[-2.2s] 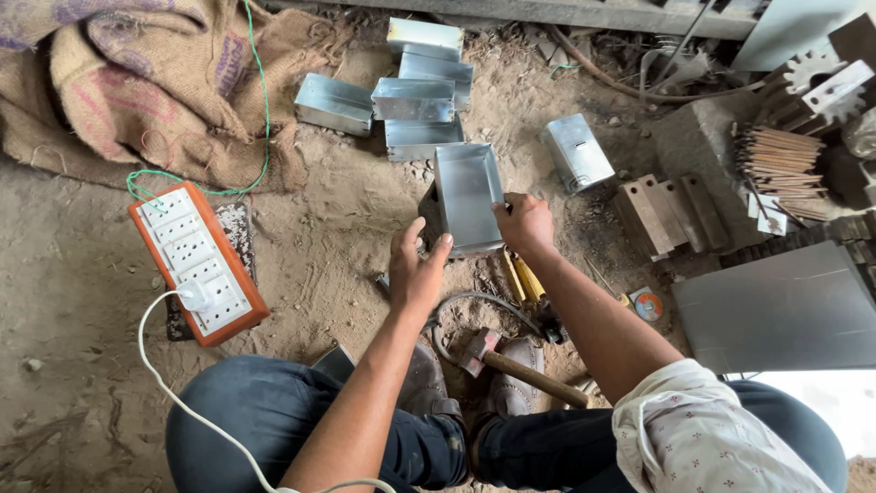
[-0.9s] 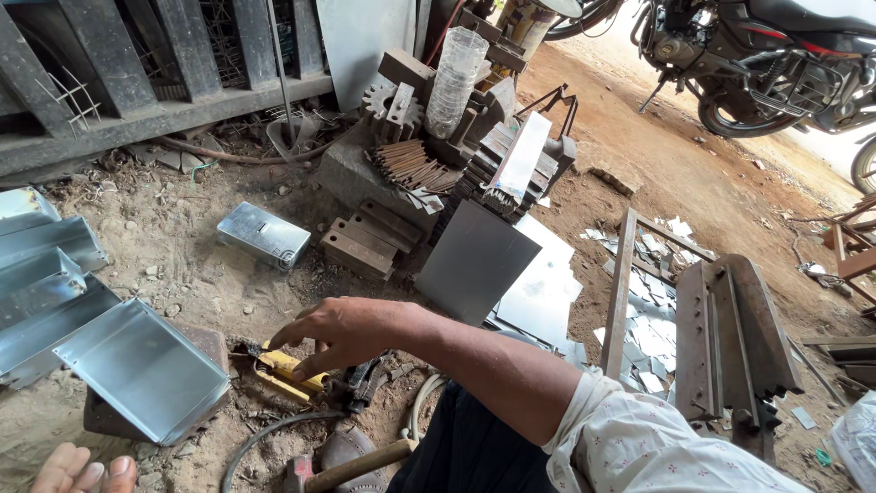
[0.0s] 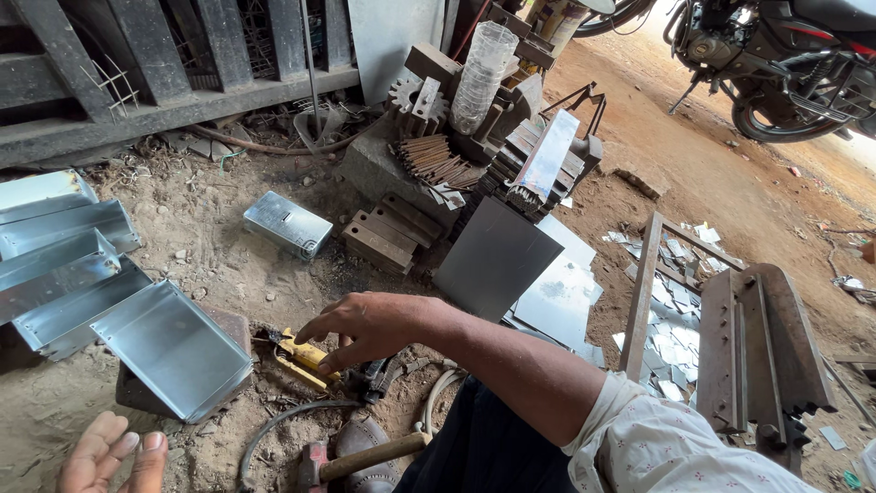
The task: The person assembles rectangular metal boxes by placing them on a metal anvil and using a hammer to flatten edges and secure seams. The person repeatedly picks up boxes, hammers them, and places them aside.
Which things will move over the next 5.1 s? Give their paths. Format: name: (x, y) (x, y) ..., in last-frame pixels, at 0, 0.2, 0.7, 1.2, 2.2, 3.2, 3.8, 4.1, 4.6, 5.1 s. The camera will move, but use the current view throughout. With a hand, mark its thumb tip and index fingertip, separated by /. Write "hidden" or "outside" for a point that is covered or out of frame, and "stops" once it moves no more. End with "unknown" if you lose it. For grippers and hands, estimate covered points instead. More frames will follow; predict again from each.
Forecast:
steel chisel: hidden (352, 373) hidden hidden hidden hidden (211, 407) (178, 422) (165, 430) (164, 431)
left hand: (157, 438)/(105, 430) (158, 436)/(109, 419) (152, 425)/(104, 405) (124, 430)/(112, 423) (106, 436)/(82, 427) (267, 418)/(259, 396) (226, 411)/(228, 407) (193, 416)/(193, 403) (175, 420)/(174, 408) (171, 421)/(173, 411)
right hand: (318, 375)/(297, 339) (315, 376)/(292, 340) (317, 365)/(293, 336) (323, 372)/(297, 339) (257, 487)/(256, 454) (263, 399)/(241, 393) (279, 400)/(237, 363) (281, 400)/(243, 363) (282, 400)/(249, 372) (283, 399)/(254, 372)

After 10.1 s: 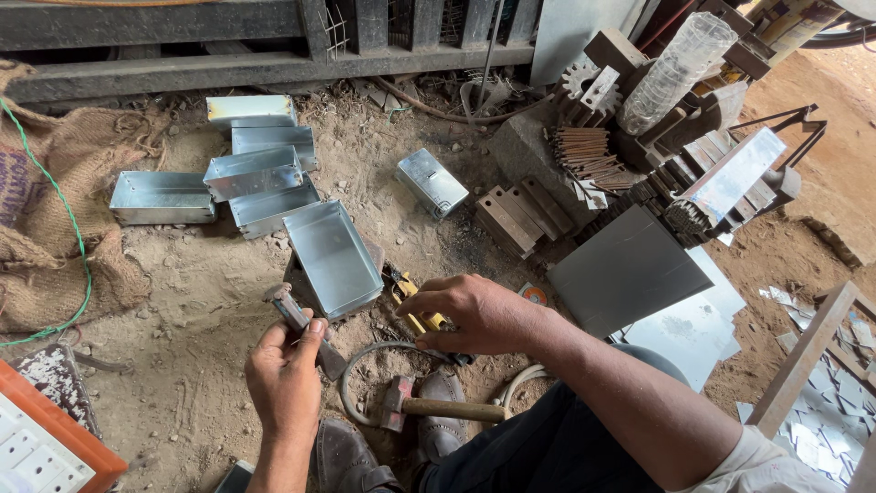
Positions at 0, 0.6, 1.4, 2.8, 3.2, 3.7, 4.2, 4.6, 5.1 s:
steel chisel: (305, 329) (305, 328) (304, 330) (277, 326) stops
left hand: (314, 324)/(311, 312) (314, 323)/(310, 312) (313, 325)/(310, 315) (287, 317)/(280, 307) stops
right hand: (415, 345)/(395, 313) (415, 345)/(395, 313) (413, 347)/(393, 314) (395, 365)/(376, 329) (356, 360)/(343, 298) stops

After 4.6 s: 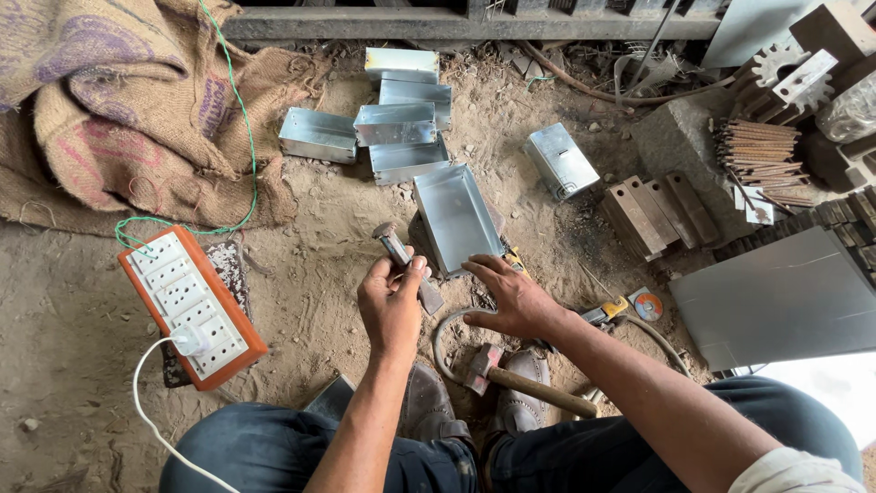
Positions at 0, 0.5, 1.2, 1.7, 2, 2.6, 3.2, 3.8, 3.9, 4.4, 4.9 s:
steel chisel: (408, 266) (409, 267) (411, 268) (409, 268) (409, 269) (409, 269) (407, 269) (409, 266) (411, 264) (442, 170) (453, 186)
left hand: (419, 259)/(414, 250) (420, 261)/(415, 250) (420, 262)/(417, 252) (420, 262)/(415, 251) (419, 262)/(413, 251) (418, 263)/(413, 252) (417, 263)/(412, 251) (418, 260)/(412, 250) (420, 256)/(412, 246) (458, 183)/(451, 179) (463, 197)/(456, 189)
right hand: (467, 322)/(467, 260) (468, 322)/(468, 260) (485, 307)/(472, 274) (479, 305)/(481, 269) (476, 305)/(482, 269) (471, 309)/(476, 264) (471, 310)/(475, 268) (471, 315)/(471, 271) (472, 315)/(471, 276) (501, 370)/(497, 341) (544, 411)/(518, 368)

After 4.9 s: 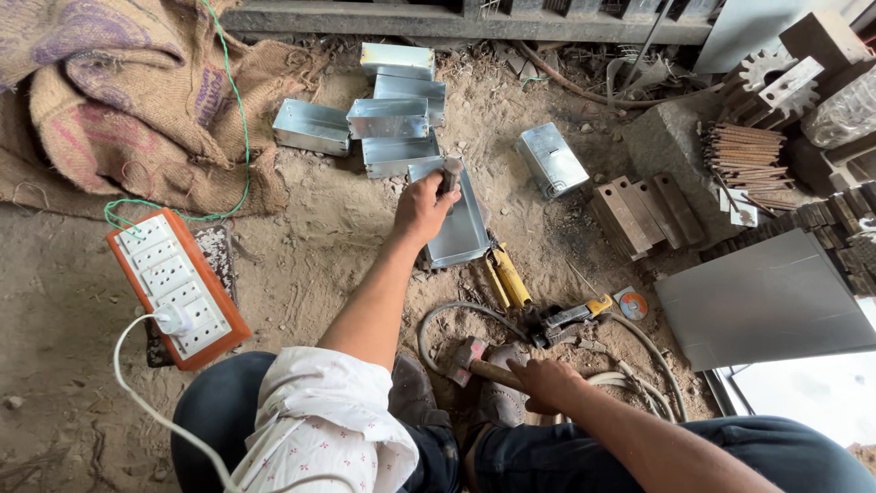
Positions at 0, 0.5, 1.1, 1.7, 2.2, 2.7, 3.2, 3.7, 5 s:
open rectangular metal box: (454, 219) (454, 219) (454, 219) (454, 219) (454, 219) (454, 219) (454, 219) (451, 217) (420, 205)
steel chisel: (449, 181) (453, 182) (458, 185) (466, 186) (467, 188) (465, 190) (422, 162) (411, 203) hidden
wooden-handled hammer: (506, 378) (505, 377) (508, 374) (618, 231) (629, 228) (676, 140) (612, 222) (593, 246) (516, 367)
left hand: (458, 192)/(452, 184) (461, 195)/(455, 189) (466, 201)/(455, 192) (474, 205)/(461, 191) (474, 210)/(464, 194) (471, 209)/(462, 198) (437, 168)/(434, 178) (427, 222)/(416, 230) (431, 229)/(435, 236)
right hand: (533, 404)/(510, 362) (536, 392)/(504, 361) (521, 385)/(520, 379) (602, 273)/(598, 271) (616, 252)/(606, 264) (564, 195)/(562, 208) (596, 256)/(595, 265) (579, 266)/(585, 278) (542, 373)/(499, 379)

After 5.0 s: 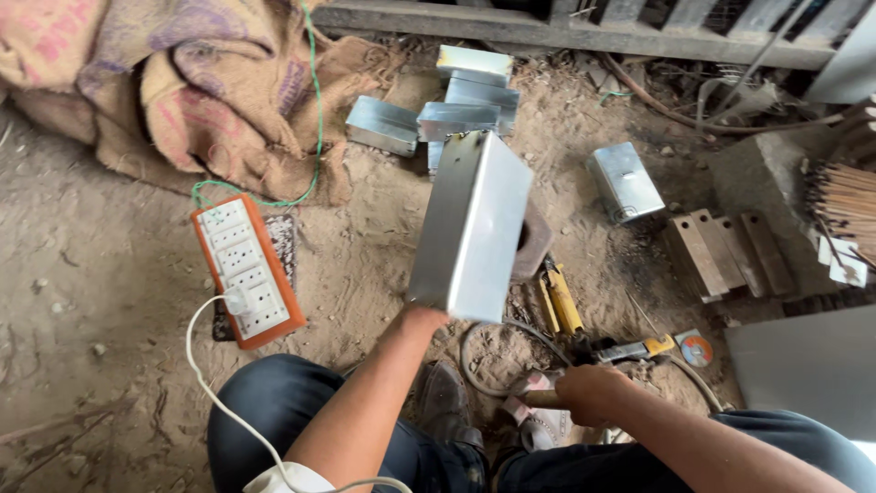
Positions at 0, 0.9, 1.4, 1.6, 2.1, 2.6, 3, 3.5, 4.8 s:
open rectangular metal box: (472, 226) (505, 231) (519, 234) stops
steel chisel: hidden (462, 222) (470, 208) (505, 193) (509, 202) (508, 201) (510, 204) (513, 201) (510, 192)
wooden-handled hammer: (557, 400) (577, 402) (577, 401) (582, 405) (580, 404) (579, 403) (581, 400) (689, 262) (636, 223)
left hand: (481, 249)/(484, 256) (479, 234)/(468, 239) (474, 195)/(478, 195) (514, 200)/(504, 196) (521, 216)/(511, 205) (520, 217)/(510, 203) (522, 217)/(510, 207) (527, 212)/(517, 208) (522, 207)/(510, 203)
right hand: (584, 406)/(537, 405) (598, 412)/(537, 405) (596, 413)/(540, 407) (600, 417)/(542, 409) (601, 419)/(540, 409) (602, 417)/(541, 408) (594, 418)/(561, 404) (673, 293)/(672, 297) (623, 247)/(621, 265)

